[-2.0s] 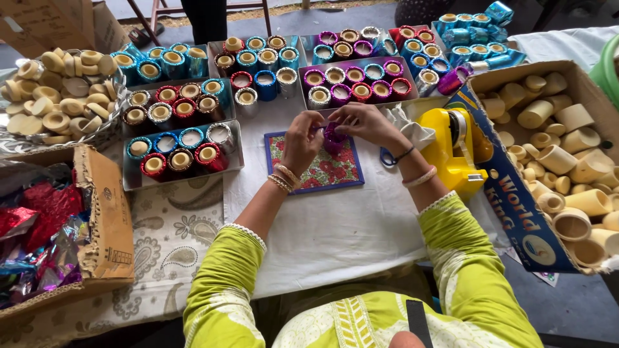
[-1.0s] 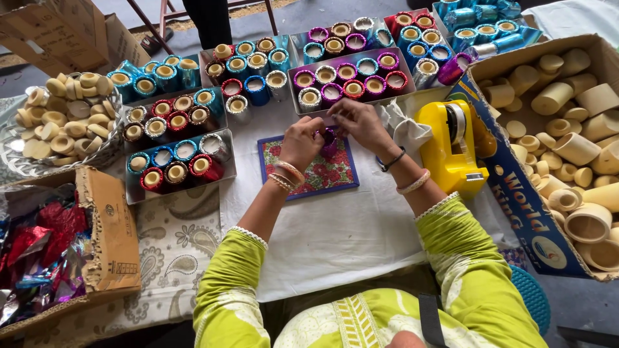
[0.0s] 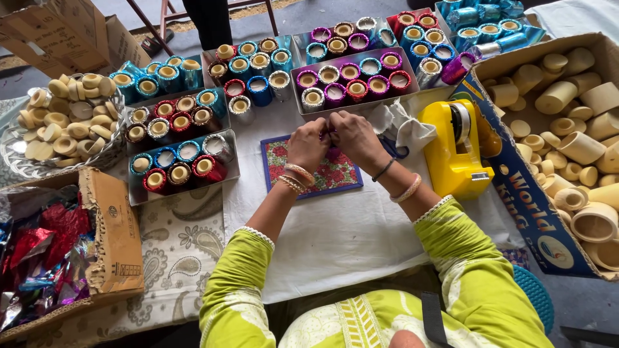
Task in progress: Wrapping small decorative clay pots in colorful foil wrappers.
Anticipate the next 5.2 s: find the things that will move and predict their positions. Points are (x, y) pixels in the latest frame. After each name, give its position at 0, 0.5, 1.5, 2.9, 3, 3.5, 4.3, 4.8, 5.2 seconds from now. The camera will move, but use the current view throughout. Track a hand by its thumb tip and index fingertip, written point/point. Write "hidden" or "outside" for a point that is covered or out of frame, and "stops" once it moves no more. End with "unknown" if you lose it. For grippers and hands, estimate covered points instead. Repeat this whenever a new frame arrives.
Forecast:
left hand: (329, 134)/(324, 130) (322, 131)/(323, 125) (321, 128)/(322, 125) (332, 149)/(330, 141) (329, 147)/(329, 140) (327, 153)/(325, 133) (335, 153)/(329, 135) (327, 128)/(328, 122) (332, 132)/(342, 125)
right hand: (333, 132)/(336, 125) (347, 141)/(338, 135) (333, 127)/(334, 122) (344, 147)/(336, 141) (342, 146)/(335, 141) (343, 133)/(340, 122) (343, 112)/(334, 124) (337, 114)/(331, 125) (335, 119)/(329, 129)

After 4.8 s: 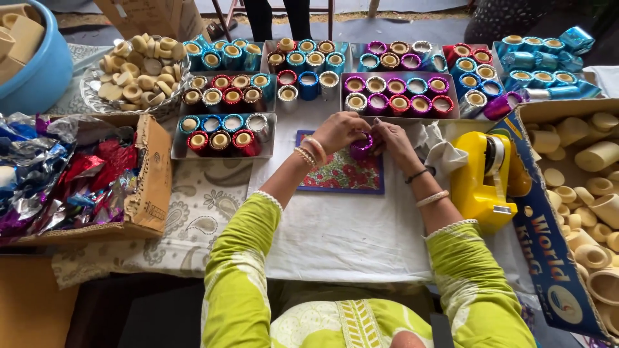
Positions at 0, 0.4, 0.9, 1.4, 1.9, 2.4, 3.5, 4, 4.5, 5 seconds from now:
small white round disc: hidden hidden hidden hidden hidden hidden (178, 43) (337, 147) (337, 158) (357, 142)
left hand: (367, 132)/(369, 126) (370, 137)/(381, 132) (357, 132)/(363, 126) (170, 68)/(172, 71) (111, 103)/(108, 90) (130, 104)/(119, 99) (178, 38)/(173, 31) (345, 157)/(347, 145) (336, 165)/(337, 148) (358, 149)/(355, 134)
right hand: (379, 121)/(370, 131) (375, 126)/(366, 134) (379, 121)/(368, 132) (380, 122)/(371, 135) (379, 127)/(371, 138) (379, 129)/(372, 140) (372, 130)/(368, 143) (375, 123)/(366, 136) stops

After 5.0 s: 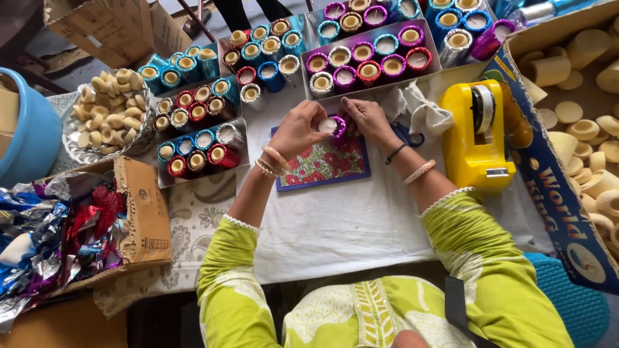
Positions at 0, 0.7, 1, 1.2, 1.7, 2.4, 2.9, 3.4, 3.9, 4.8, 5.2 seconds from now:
left hand: (330, 134)/(323, 118) (333, 132)/(329, 116) (330, 131)/(327, 117) (330, 129)/(325, 114) (332, 134)/(328, 120) (333, 129)/(330, 116) (333, 125)/(335, 115) (331, 128)/(335, 113) (322, 127)/(326, 112) (333, 130)/(331, 126) (298, 103)/(300, 113)
right hand: (344, 100)/(341, 114) (339, 107)/(338, 113) (340, 116)/(335, 115) (338, 121)/(335, 117) (338, 120)/(336, 117) (337, 126)/(337, 119) (339, 126)/(340, 118) (336, 131)/(340, 119) (337, 143)/(332, 117) (338, 137)/(327, 110) (344, 136)/(328, 109)

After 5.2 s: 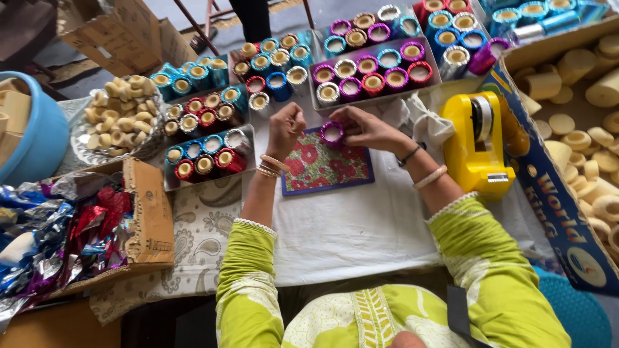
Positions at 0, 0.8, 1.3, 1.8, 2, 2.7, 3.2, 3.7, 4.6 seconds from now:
left hand: (301, 111)/(303, 121) (329, 141)/(329, 112) (325, 146)/(326, 115) (326, 142)/(326, 126) (328, 140)/(327, 123) (332, 149)/(327, 141) (330, 151)/(327, 143) (330, 149)/(328, 140) (328, 142)/(323, 119)
right hand: (345, 143)/(330, 117) (333, 145)/(332, 118) (333, 146)/(333, 126) (336, 142)/(333, 125) (332, 151)/(331, 123) (334, 149)/(334, 129) (337, 144)/(335, 134) (342, 126)/(337, 122) (336, 147)/(330, 119)

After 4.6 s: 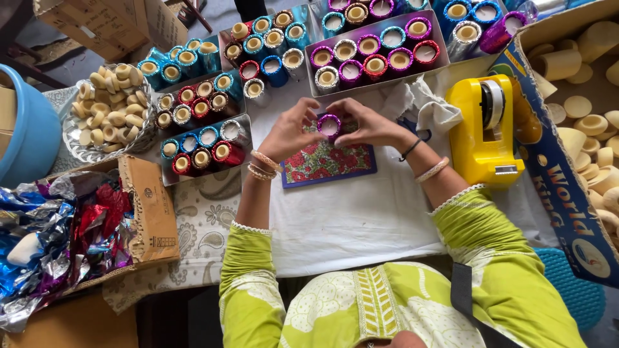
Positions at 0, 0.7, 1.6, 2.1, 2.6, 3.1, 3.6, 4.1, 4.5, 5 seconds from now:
purple foil-wrapped pot: (329, 127) (315, 116) (310, 118) (331, 123) stops
small white round disc: (329, 126) (324, 116) (338, 110) hidden hidden hidden hidden hidden hidden hidden
left hand: (326, 133)/(320, 109) (323, 129)/(317, 100) (318, 133)/(310, 101) (325, 130)/(321, 104) (325, 123)/(326, 118) (325, 130)/(322, 128) (326, 113)/(326, 112) (325, 118)/(320, 119) (316, 118)/(319, 111) (325, 139)/(325, 132)
right hand: (334, 138)/(327, 110) (332, 115)/(332, 107) (340, 114)/(346, 106) (345, 114)/(343, 105) (339, 119)/(334, 114) (331, 112)/(329, 107) (333, 115)/(337, 108) (327, 116)/(324, 110) (326, 121)/(331, 113) (326, 117)/(334, 111)

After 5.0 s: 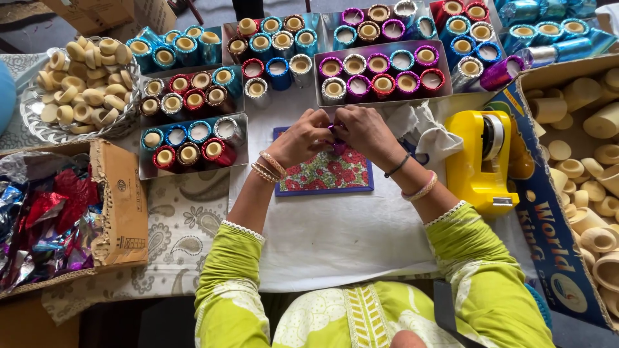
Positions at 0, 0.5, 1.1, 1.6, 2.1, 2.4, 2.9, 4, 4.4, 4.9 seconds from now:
small white round disc: hidden (355, 136) (355, 136) (355, 136) hidden hidden hidden hidden hidden (343, 130)
left hand: (330, 149)/(332, 142) (330, 146)/(330, 140) (322, 124)/(325, 119) (329, 129)/(323, 129) (327, 125)/(326, 121) (329, 148)/(333, 137) (329, 146)/(332, 136) (327, 151)/(335, 126) (327, 146)/(333, 129) (329, 145)/(332, 126)
right hand: (334, 128)/(343, 123) (349, 111)/(352, 112) (343, 145)/(345, 141) (340, 118)/(338, 113) (336, 129)/(343, 122) (341, 127)/(347, 121) (339, 127)/(346, 121) (353, 133)/(363, 124) (363, 116)/(367, 111) (346, 141)/(337, 118)

